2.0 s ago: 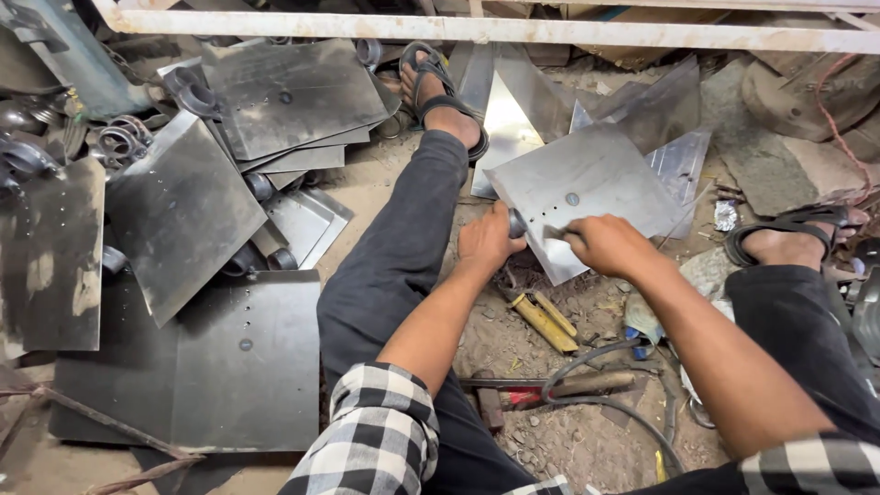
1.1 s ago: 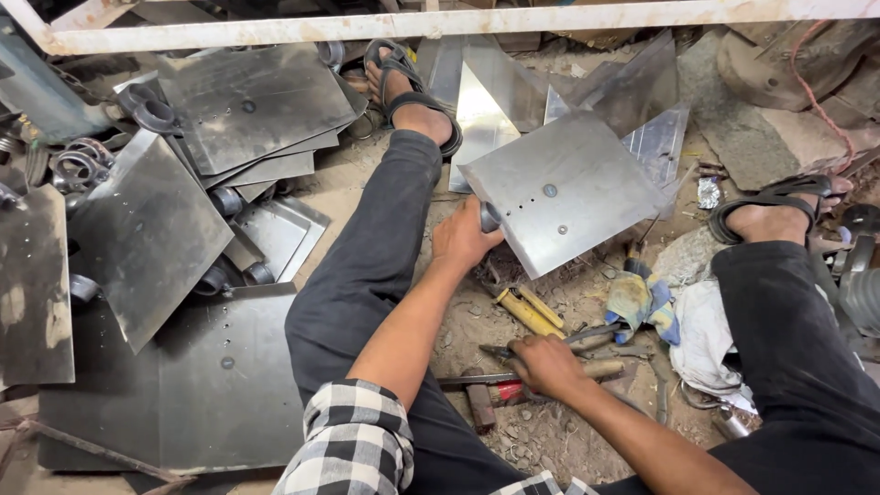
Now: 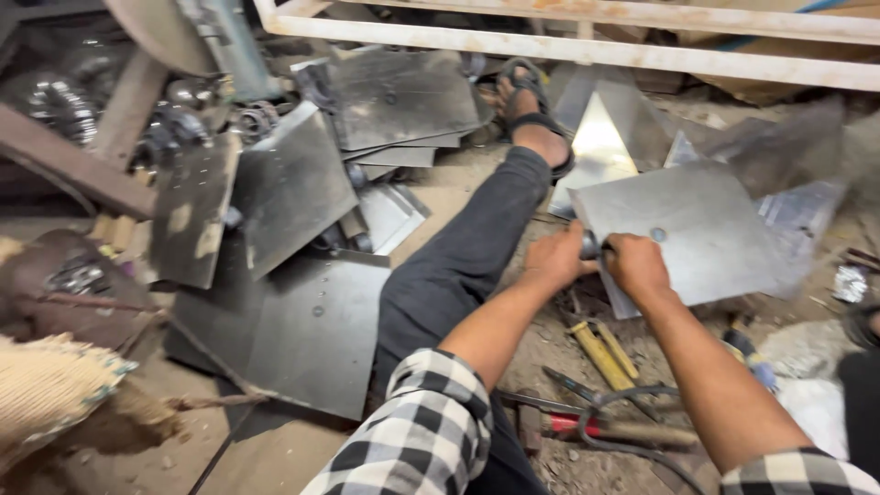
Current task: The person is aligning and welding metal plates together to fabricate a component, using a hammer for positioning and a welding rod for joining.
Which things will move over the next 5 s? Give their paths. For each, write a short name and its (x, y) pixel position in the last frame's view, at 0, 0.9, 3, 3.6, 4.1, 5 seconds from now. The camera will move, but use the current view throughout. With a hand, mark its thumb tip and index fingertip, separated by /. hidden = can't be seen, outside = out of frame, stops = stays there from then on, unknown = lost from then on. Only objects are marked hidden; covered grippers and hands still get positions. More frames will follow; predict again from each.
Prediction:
left hand: (597, 268)/(573, 234) (600, 239)/(571, 197) (583, 264)/(560, 230) (592, 271)/(571, 241) stops
right hand: (609, 253)/(606, 246) outside unknown

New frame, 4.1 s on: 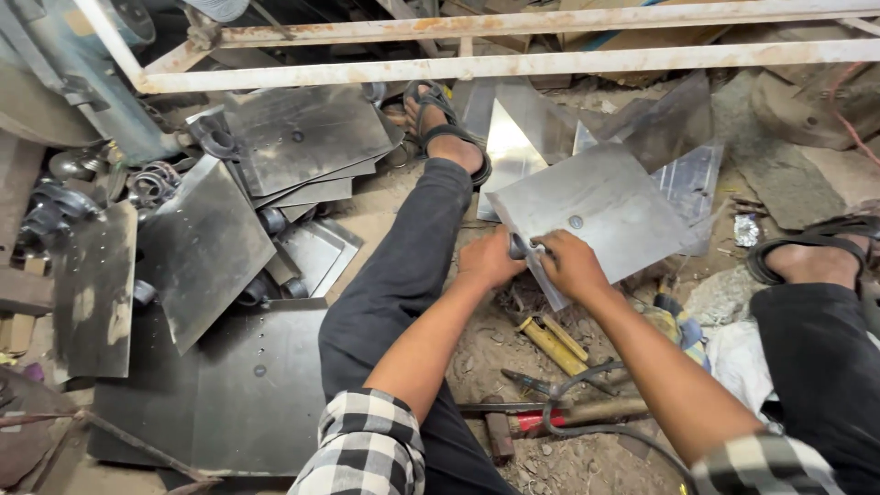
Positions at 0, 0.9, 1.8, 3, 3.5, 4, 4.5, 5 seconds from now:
right hand: (542, 260)/(537, 244) (541, 246)/(535, 235) (530, 241)/(534, 232) (273, 420)/(206, 405) unknown

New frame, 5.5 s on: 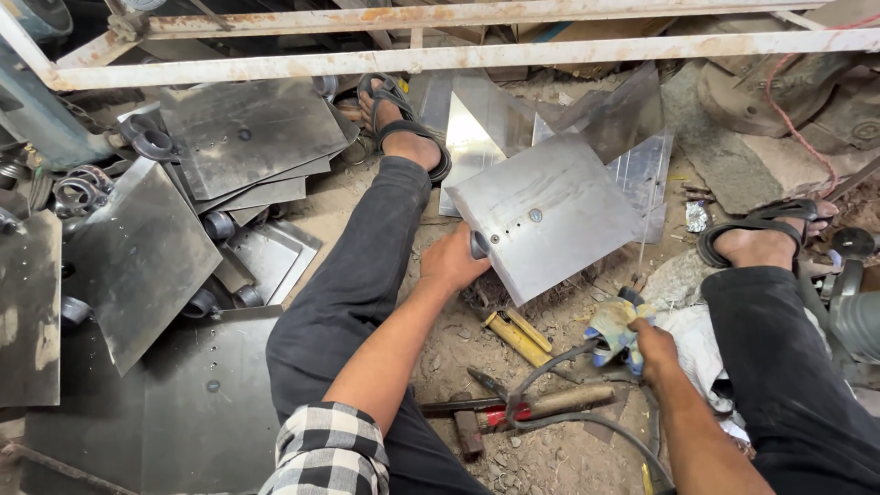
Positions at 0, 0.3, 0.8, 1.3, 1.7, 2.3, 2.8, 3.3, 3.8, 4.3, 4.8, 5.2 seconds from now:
shiny steel plate with ring socket: (545, 214) (544, 212) (544, 215) (543, 213) (551, 225) (552, 230) stops
cloth-wrapped yellow welding holder with rod: (620, 327) (648, 328) (670, 355) (701, 406) (674, 409) (583, 389) (566, 381) (568, 374) stops
right hand: (631, 321)/(629, 331) (666, 322)/(648, 311) (739, 333)/(700, 311) (769, 401)/(721, 358) (626, 411)/(701, 339) (579, 403)/(646, 334) stops

